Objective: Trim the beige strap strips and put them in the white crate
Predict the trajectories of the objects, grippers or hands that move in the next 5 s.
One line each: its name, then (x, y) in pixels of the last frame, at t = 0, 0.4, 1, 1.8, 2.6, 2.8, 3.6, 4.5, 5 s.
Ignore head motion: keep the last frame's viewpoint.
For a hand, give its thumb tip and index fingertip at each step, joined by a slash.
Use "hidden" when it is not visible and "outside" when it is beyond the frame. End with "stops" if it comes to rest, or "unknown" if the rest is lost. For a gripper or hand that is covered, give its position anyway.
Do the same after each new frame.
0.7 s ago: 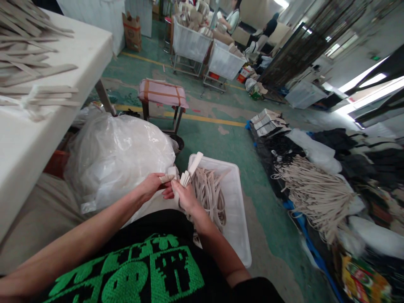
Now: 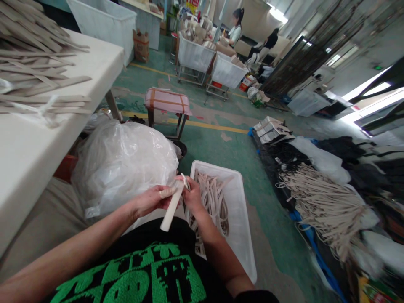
bunch of beige strap strips: (186, 183) (193, 211) (188, 197) (188, 179) (274, 187) (280, 195) (203, 190) (142, 180) (140, 190)
single beige strap strip: (172, 205) (177, 199) (158, 222) (168, 192) (208, 185) (224, 195) hidden hidden hidden
left hand: (176, 188)/(179, 197) (175, 175)/(180, 186) (151, 159)/(162, 167) (170, 198)/(166, 208) (165, 188)/(167, 185) (153, 173)/(155, 168) (151, 182)/(153, 177) (127, 178)/(124, 187) (92, 171)/(101, 167)
right hand: (180, 183)/(176, 180) (178, 222)/(173, 228) (172, 204)/(168, 211) (175, 183)/(176, 177) (249, 180)/(245, 184) (263, 191)/(262, 194) (196, 195)/(193, 194) (131, 186)/(129, 194) (126, 196)/(135, 209)

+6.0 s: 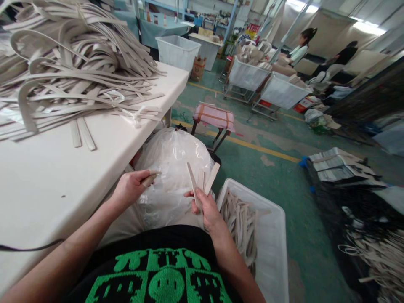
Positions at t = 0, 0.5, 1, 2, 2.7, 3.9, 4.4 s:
bunch of beige strap strips: (202, 190) (194, 181) (229, 158) (310, 148) (305, 151) (214, 188) (200, 182)
translucent white tape strip: hidden (177, 193) (194, 177) (231, 173) (224, 175) (185, 192) (183, 195)
left hand: (155, 177)/(157, 177) (166, 196)/(170, 193) (174, 196)/(170, 204) (185, 206)/(183, 208) (173, 189)/(170, 197) (180, 189)/(176, 195) (184, 200)/(185, 193)
right hand: (196, 189)/(190, 195) (184, 182)/(174, 183) (221, 153)/(215, 153) (302, 126)/(288, 126) (302, 137)/(295, 137) (211, 189)/(203, 192) (186, 184)/(185, 186)

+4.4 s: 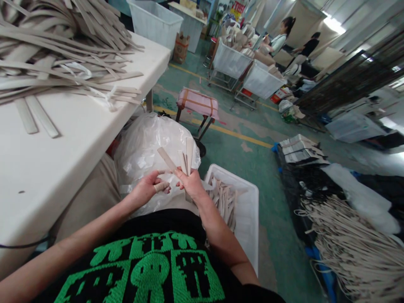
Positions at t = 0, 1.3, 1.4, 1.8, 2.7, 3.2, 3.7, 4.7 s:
bunch of beige strap strips: (186, 167) (199, 169) (200, 168) (212, 191) (193, 197) (196, 193) (204, 187) (193, 195)
translucent white tape strip: (169, 180) (185, 193) (185, 192) (184, 178) (188, 176) (198, 167) (213, 154) (196, 178)
left hand: (170, 185)/(172, 179) (184, 194)/(180, 199) (184, 193)/(180, 197) (174, 168)/(174, 172) (182, 177)/(180, 178) (187, 179)/(185, 185) (195, 184)/(189, 194) (194, 180)/(191, 189)
right hand: (172, 170)/(171, 172) (185, 173)/(181, 178) (186, 171)/(183, 176) (198, 190)/(193, 194) (188, 197)/(187, 203) (187, 193)/(180, 201) (190, 192)/(181, 198) (183, 196)/(174, 204)

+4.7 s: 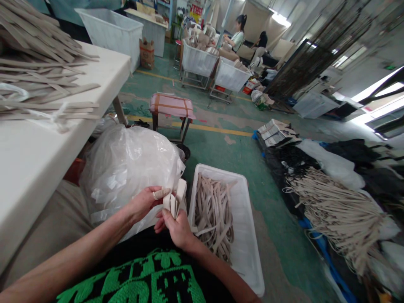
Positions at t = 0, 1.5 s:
right hand: (162, 209)/(156, 219) (167, 216)/(161, 226)

